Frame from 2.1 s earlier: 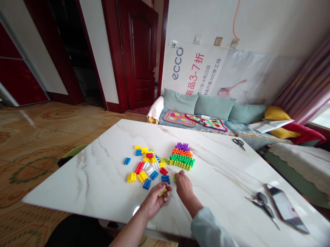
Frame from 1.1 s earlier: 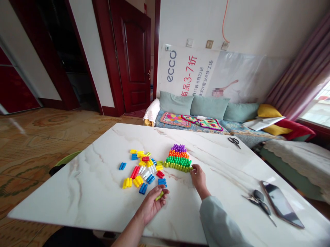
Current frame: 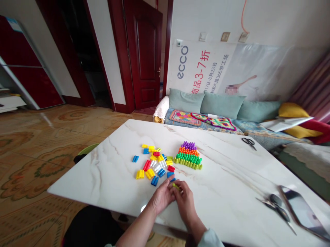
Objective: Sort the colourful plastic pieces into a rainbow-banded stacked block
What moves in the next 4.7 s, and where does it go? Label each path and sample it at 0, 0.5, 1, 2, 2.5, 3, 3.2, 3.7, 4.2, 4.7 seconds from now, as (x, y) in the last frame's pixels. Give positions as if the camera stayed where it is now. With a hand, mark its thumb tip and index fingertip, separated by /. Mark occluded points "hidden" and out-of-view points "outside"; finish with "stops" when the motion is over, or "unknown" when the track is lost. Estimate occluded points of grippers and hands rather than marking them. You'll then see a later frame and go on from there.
lime green plastic peg: (175, 186) (178, 181) (178, 180) (178, 180) (170, 176) stops
lime green plastic peg: (171, 158) (171, 158) (172, 157) hidden hidden hidden hidden (167, 184) (167, 184) (166, 182)
lime green plastic peg: (158, 150) (158, 150) (160, 150) (163, 150) (164, 154) (165, 180) (167, 180) (180, 169) (179, 166) hidden
left hand: (169, 180)/(174, 176) (172, 174)/(177, 174) (170, 160)/(172, 158) (163, 152)/(161, 150) (162, 157)/(165, 155) (165, 181)/(167, 178) (166, 183)/(169, 179) (169, 186)/(171, 181) (170, 185)/(171, 182) (167, 186)/(170, 178)
right hand: (176, 187)/(174, 185) (180, 186)/(176, 179) (180, 186)/(175, 178) (180, 186)/(175, 178) (178, 186)/(178, 174) (172, 179)/(168, 168) (171, 183)/(170, 177) (182, 172)/(182, 170) (181, 171)/(180, 172) (178, 174)/(176, 170)

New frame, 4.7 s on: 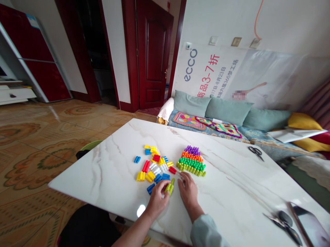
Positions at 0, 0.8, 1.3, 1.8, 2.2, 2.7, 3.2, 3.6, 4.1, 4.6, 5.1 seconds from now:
lime green plastic peg: (168, 187) (191, 179) hidden hidden hidden hidden hidden hidden hidden hidden hidden
left hand: (168, 192)/(171, 183) (170, 194)/(173, 189) (170, 193)/(173, 191) (169, 193)/(173, 192) (169, 193)/(173, 192) (169, 193)/(173, 192) (170, 189)/(172, 192) (169, 187)/(173, 187) (148, 156)/(152, 145) (150, 159)/(153, 151) (149, 158)/(153, 149)
right hand: (180, 180)/(179, 175) (191, 178)/(192, 178) (186, 181)/(184, 177) (185, 183)/(183, 175) (187, 180)/(188, 176) (186, 181)/(186, 176) (178, 188)/(174, 179) (178, 190)/(173, 187) stops

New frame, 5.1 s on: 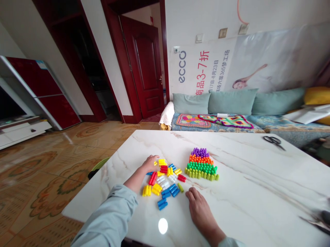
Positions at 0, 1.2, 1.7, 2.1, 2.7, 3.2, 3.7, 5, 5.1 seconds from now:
red plastic peg cluster: (163, 169) (163, 175) (177, 203) (181, 206) (186, 190) (198, 183) (194, 181) (190, 179) (189, 179)
red plastic peg cluster: (154, 176) (154, 176) (154, 176) (154, 176) (154, 176) (155, 176) (155, 175) (184, 183) (192, 173)
red plastic peg cluster: (152, 182) (152, 182) (152, 182) (152, 182) (152, 182) (152, 180) (152, 178) (177, 192) (179, 197)
left hand: (156, 168)/(159, 158) (160, 172)/(162, 170) (176, 202)/(174, 192) (180, 207)/(179, 196) (179, 190)/(184, 189) (164, 180)/(165, 179) (155, 179)/(153, 174) (180, 193)/(180, 187) (183, 199)/(183, 194)
right hand: (193, 201)/(185, 196) (192, 200)/(186, 199) (192, 200)/(186, 199) (192, 201)/(186, 199) (186, 194)/(183, 190) (199, 186)/(201, 190) (198, 185)/(196, 183) (180, 183)/(182, 183) (188, 175)/(189, 175)

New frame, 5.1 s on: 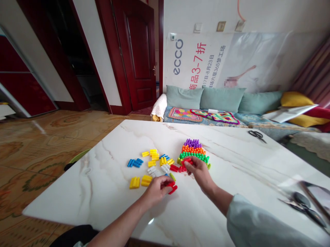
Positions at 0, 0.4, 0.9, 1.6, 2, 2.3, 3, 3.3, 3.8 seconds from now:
red plastic peg cluster: (187, 162) (189, 163) (194, 163) (187, 135) (185, 140) stops
red plastic peg cluster: (172, 187) (178, 187) (165, 172) (166, 171) (166, 171) (165, 170) (180, 140) (193, 136) (191, 138)
left hand: (176, 188)/(175, 183) (178, 188)/(178, 185) (168, 172)/(168, 171) (167, 169)/(168, 169) (167, 170)/(168, 168) (166, 169)/(166, 166) (166, 169)/(163, 163) stops
right hand: (183, 163)/(183, 164) (186, 165)/(184, 162) (196, 165)/(193, 163) (189, 135)/(187, 133) (187, 139)/(184, 138) (185, 136)/(182, 134) (183, 141)/(179, 141) (196, 136)/(193, 135) (192, 138)/(190, 138)

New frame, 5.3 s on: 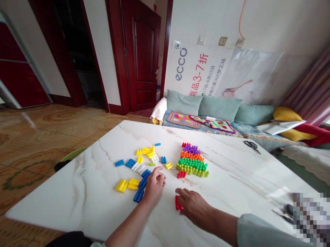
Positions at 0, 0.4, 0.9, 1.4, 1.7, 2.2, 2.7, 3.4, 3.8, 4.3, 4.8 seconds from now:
red plastic peg cluster: (178, 203) (185, 194) (193, 185) (188, 175) stops
left hand: (163, 175)/(164, 169) (164, 178)/(167, 174) (167, 185)/(176, 177) (167, 186)/(179, 179) (168, 187)/(180, 176) (168, 187)/(178, 176) (168, 185)/(175, 178) (169, 213)/(176, 195) (169, 214)/(174, 196) (168, 214)/(175, 197) unknown
right hand: (180, 212)/(179, 204) (180, 203)/(177, 203) (194, 188)/(191, 187) (195, 177)/(192, 175) (192, 186)/(190, 187) (187, 189)/(182, 181) (187, 196)/(183, 190) (186, 201)/(179, 184) (183, 245)/(172, 218) (192, 225)/(181, 205) (191, 223)/(179, 202)

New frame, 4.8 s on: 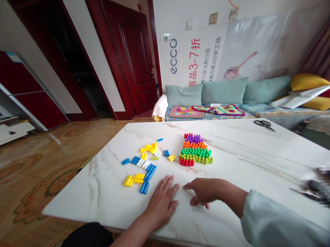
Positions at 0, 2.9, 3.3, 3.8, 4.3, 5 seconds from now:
blue plastic peg pair: (167, 153) (167, 152) (168, 158) (164, 162) (173, 182) (175, 185)
single blue plastic peg: (160, 139) (165, 149) (166, 157) (162, 163) (171, 187) (172, 189)
right hand: (194, 207)/(183, 190) (192, 217)/(183, 194) (195, 222)/(185, 195) (190, 204)/(186, 194) (177, 184)/(172, 179) (182, 186)/(176, 184)

